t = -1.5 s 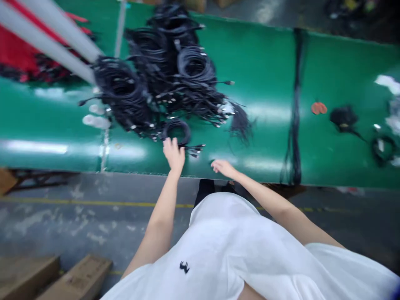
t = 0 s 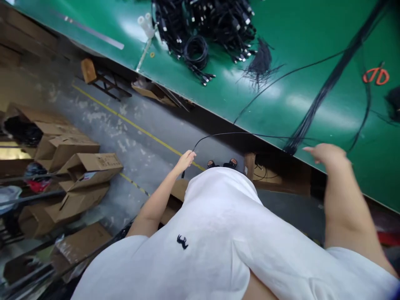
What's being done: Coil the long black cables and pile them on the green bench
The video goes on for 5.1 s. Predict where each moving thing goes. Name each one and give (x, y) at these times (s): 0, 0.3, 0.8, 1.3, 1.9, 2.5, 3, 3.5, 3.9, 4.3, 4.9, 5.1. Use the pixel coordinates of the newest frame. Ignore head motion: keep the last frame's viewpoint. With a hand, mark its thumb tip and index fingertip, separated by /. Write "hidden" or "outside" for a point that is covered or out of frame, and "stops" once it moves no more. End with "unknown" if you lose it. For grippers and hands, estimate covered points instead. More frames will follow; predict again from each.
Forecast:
long black cable: (262, 136) (238, 132) (217, 159) (213, 158) (214, 160) (220, 160) (193, 144) (230, 161) (189, 143) (182, 129) (201, 139) (223, 151)
left hand: (196, 152)/(197, 157) (193, 142)/(198, 149) (216, 161)/(218, 166) (205, 154)/(207, 164) (219, 146)/(222, 150) (219, 149)/(225, 159) (175, 128)/(185, 132) (232, 169)/(233, 175) (172, 124)/(181, 117) (158, 115)/(171, 111) (208, 134)/(206, 142) (228, 154)/(224, 161)
right hand: (291, 138)/(293, 142) (218, 142)/(214, 138) (215, 161)/(219, 162) (235, 144)/(234, 147) (226, 175)/(226, 176) (254, 148)/(252, 152) (275, 159)/(275, 162) (242, 151)/(241, 154) (277, 155)/(275, 158) (294, 128)/(298, 131) (246, 171)/(244, 172) (251, 145)/(244, 149)

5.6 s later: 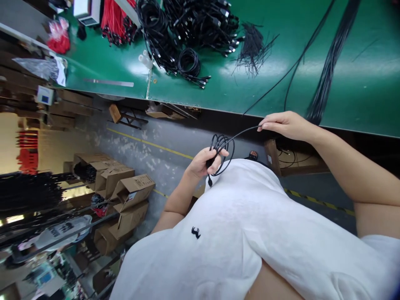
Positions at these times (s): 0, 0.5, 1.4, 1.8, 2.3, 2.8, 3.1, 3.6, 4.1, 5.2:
long black cable: (221, 152) (192, 149) (215, 149) (196, 141) (220, 151) (214, 150) (197, 145) (196, 147) (220, 159) (207, 165)
left hand: (216, 144)/(223, 154) (177, 135)/(185, 128) (202, 137)/(209, 147) (198, 135)/(206, 134) (210, 141)/(214, 149) (209, 143)/(214, 146) (174, 138)/(180, 134) (207, 143)/(212, 145) (223, 165)/(228, 170) (200, 160)/(213, 170)
right hand: (258, 127)/(256, 133) (269, 148)/(272, 152) (272, 123)/(272, 130) (256, 150)/(263, 151) (271, 117)/(275, 121) (276, 106)/(271, 114) (273, 122)/(275, 127) (241, 165)/(245, 164) (228, 154)/(216, 144) (211, 164)/(209, 161)

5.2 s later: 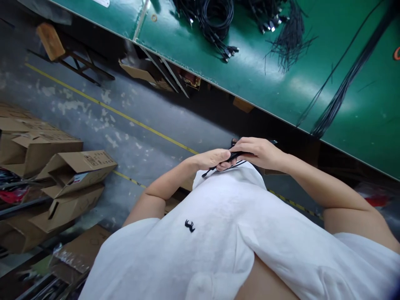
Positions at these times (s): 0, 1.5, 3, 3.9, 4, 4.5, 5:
long black cable: (231, 158) (245, 99) (258, 74) (254, 80) (250, 77) (244, 78) (236, 86)
black twist tie: hidden (284, 76) (301, 55) (252, 89) (251, 85) (243, 87) (242, 95)
left hand: (234, 151)/(234, 164) (242, 99)/(238, 110) (262, 70)/(250, 91) (253, 80)/(250, 89) (251, 77)/(248, 87) (244, 78)/(242, 81) (246, 88)/(244, 87)
right hand: (237, 157)/(229, 153) (284, 75)/(281, 77) (297, 55)/(284, 65) (248, 84)/(248, 96) (247, 79)/(245, 93) (242, 86)/(238, 95) (244, 94)/(243, 100)

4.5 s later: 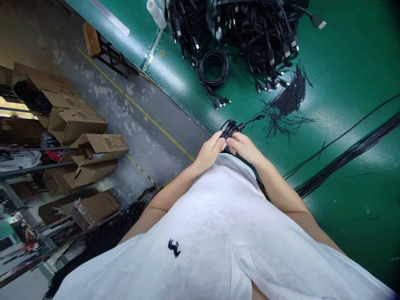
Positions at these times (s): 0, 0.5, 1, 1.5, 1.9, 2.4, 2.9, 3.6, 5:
long black cable: (229, 132) (223, 134) (227, 146) (234, 143) (235, 141) (235, 132) (235, 128) (234, 142) (212, 66)
left hand: (224, 137)/(228, 132) (228, 142)/(231, 137) (233, 143)/(238, 141) (235, 149)/(235, 134) (238, 141)/(244, 131) (238, 121)/(234, 120) (232, 128)/(229, 114) (229, 129)/(228, 130) (201, 81)/(198, 78)
right hand: (225, 139)/(223, 143) (228, 143)/(230, 145) (232, 149)/(225, 145) (235, 148)/(236, 147) (240, 138)/(241, 137) (239, 120)/(240, 120) (234, 126)/(233, 127) (232, 130)/(231, 131) (242, 174)/(242, 176)

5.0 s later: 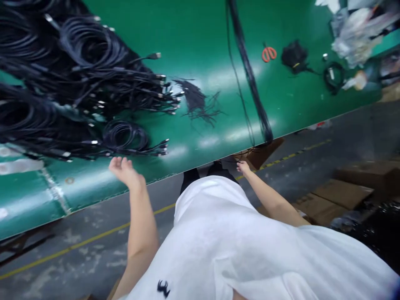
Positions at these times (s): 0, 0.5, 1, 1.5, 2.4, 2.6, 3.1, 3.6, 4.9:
long black cable: (238, 79) (281, 106) (258, 145) (238, 172) (263, 210) (257, 198) (227, 222) (214, 221) (255, 199)
left hand: (128, 154)/(122, 155) (245, 168)/(243, 171) (199, 196)/(198, 199) (214, 192)/(216, 193) (246, 196)/(249, 192) (241, 195)/(245, 197) (194, 222)/(192, 208) (186, 232)/(193, 221) (230, 186)/(248, 196)
right hand: (231, 158)/(233, 159) (263, 125)/(255, 137) (298, 77)/(288, 92) (244, 138)/(238, 141) (245, 172)/(244, 172) (243, 160)/(241, 162) (252, 166)/(249, 167) (259, 111)/(257, 113) (245, 162)/(240, 162)

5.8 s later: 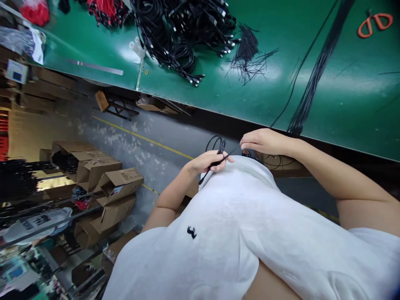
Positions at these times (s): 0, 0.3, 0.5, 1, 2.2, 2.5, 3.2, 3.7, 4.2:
long black cable: (217, 151) (221, 154) (198, 146) (196, 146) (212, 153) (183, 147) (211, 157) (178, 145) (219, 146)
left hand: (227, 156)/(233, 163) (210, 143)/(214, 157) (173, 133)/(184, 128) (181, 134)/(190, 137) (194, 140)/(206, 139) (179, 137)/(186, 130) (210, 148)/(220, 155) (150, 136)/(160, 133) (224, 151)/(229, 162)
right hand: (239, 147)/(243, 152) (255, 128)/(252, 131) (273, 133)/(272, 136) (272, 123)/(271, 127) (274, 121)/(273, 125) (267, 146)/(265, 147) (220, 138)/(223, 140) (254, 141)/(255, 146) (240, 135)/(240, 139)

